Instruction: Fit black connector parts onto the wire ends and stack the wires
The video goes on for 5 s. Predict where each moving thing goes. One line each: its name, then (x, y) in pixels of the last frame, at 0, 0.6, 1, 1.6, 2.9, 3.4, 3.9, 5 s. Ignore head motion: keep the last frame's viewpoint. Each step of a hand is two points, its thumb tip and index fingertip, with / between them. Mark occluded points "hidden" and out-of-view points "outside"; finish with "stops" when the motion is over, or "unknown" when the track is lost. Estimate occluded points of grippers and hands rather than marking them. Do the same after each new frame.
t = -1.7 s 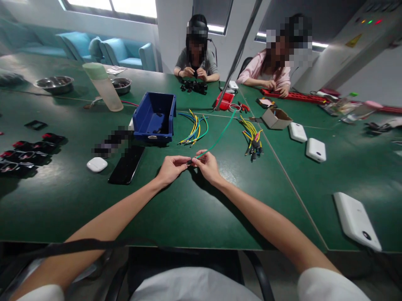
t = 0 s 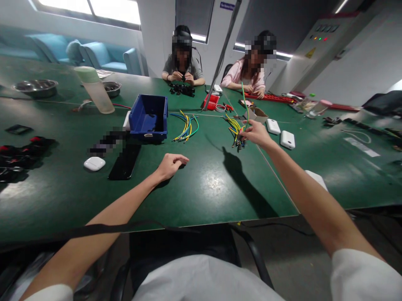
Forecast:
green-yellow wire with black connector: (247, 110) (237, 117) (239, 121) hidden hidden hidden hidden hidden
green-yellow wire: (198, 125) (198, 125) (198, 125) (198, 125) (198, 125) (198, 125) (198, 125) (211, 125)
left hand: (181, 163)/(190, 162) (181, 164)/(188, 165) (181, 165)/(188, 167) (154, 131)/(157, 130) (159, 126)/(160, 125) stops
right hand: (242, 134)/(243, 124) (245, 135)/(243, 128) (245, 137)/(245, 131) (239, 140)/(239, 136) (234, 134)/(235, 135) (200, 137)/(201, 141) (188, 132)/(191, 138) (200, 134)/(200, 138)

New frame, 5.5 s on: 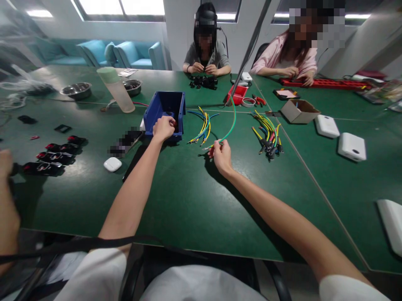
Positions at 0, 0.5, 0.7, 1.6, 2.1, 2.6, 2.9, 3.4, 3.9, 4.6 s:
black connector sleeve: hidden hidden hidden hidden hidden (168, 118) (167, 125) (173, 135) (182, 143) (190, 147)
left hand: (171, 130)/(176, 125) (172, 130)/(176, 125) (171, 129)/(176, 124) (172, 128)/(176, 123) (172, 125)/(174, 122) (169, 122)/(172, 119) (166, 128)/(171, 125) (172, 137)/(176, 136) (182, 145)/(186, 144) (193, 151)/(194, 147)

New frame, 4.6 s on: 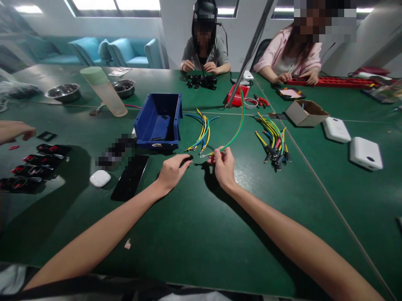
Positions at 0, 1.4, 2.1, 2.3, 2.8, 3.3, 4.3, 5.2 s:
black connector sleeve: (187, 159) (187, 161) (189, 162) (190, 162) (190, 162) (189, 162) (196, 177) (188, 164)
left hand: (191, 163)/(191, 158) (189, 163)/(193, 160) (190, 164)/(193, 161) (191, 164)/(194, 161) (191, 165)/(194, 162) (194, 167)/(194, 162) (195, 170)/(194, 167) (192, 168)/(192, 161)
right hand: (216, 150)/(216, 152) (211, 152)/(211, 153) (210, 153)/(211, 153) (210, 153)/(211, 153) (209, 154)/(210, 154) (208, 153)/(209, 154) (213, 152)/(215, 153) (214, 152)/(215, 154)

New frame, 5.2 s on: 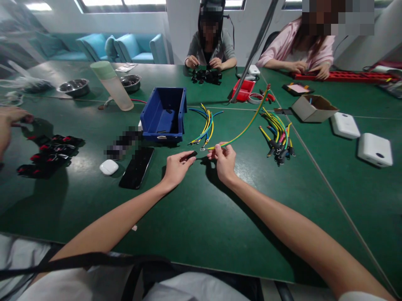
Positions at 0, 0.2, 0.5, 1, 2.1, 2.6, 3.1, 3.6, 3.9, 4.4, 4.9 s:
green-yellow wire: (249, 125) (248, 125) (244, 124) (242, 123) (239, 125) (235, 122) (235, 123) (237, 122) (235, 124) (239, 126) (233, 124)
right hand: (217, 144)/(218, 146) (216, 145)/(217, 147) (214, 146)/(215, 147) (212, 147)/(213, 147) stops

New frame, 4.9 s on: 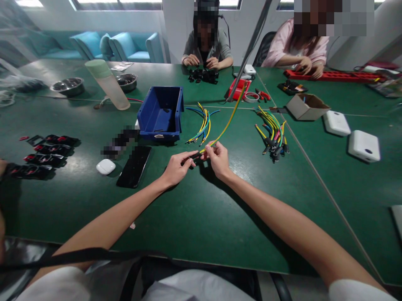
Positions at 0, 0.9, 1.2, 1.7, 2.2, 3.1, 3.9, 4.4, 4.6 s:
right hand: (206, 146)/(208, 146) (205, 147)/(206, 147) (204, 148)/(205, 148) (203, 148)/(204, 149) stops

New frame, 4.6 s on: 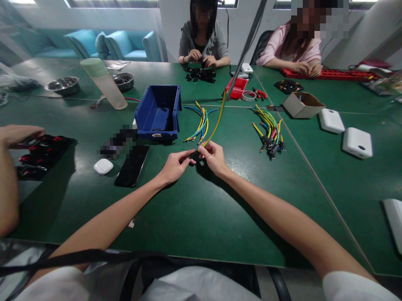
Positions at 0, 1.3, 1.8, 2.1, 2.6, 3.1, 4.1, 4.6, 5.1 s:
green-yellow wire: (219, 120) (223, 119) (221, 119) (221, 116) (227, 118) (246, 125) (236, 87) (264, 115) (268, 119)
black connector sleeve: (195, 154) (196, 154) (196, 153) (198, 152) (203, 154) (218, 164) (250, 129) hidden hidden
left hand: (192, 160)/(196, 150) (194, 157)/(195, 153) (193, 159)/(195, 154) (191, 161)/(197, 154) (191, 163)/(198, 158) (191, 164)/(198, 162) (190, 163)/(197, 161) stops
right hand: (199, 148)/(201, 150) (200, 147)/(204, 142) (200, 146)/(203, 142) (201, 146)/(204, 136) (207, 147)/(211, 136) (222, 157)/(226, 144) (247, 124)/(247, 114) (271, 130)/(272, 123) (275, 135)/(276, 128)

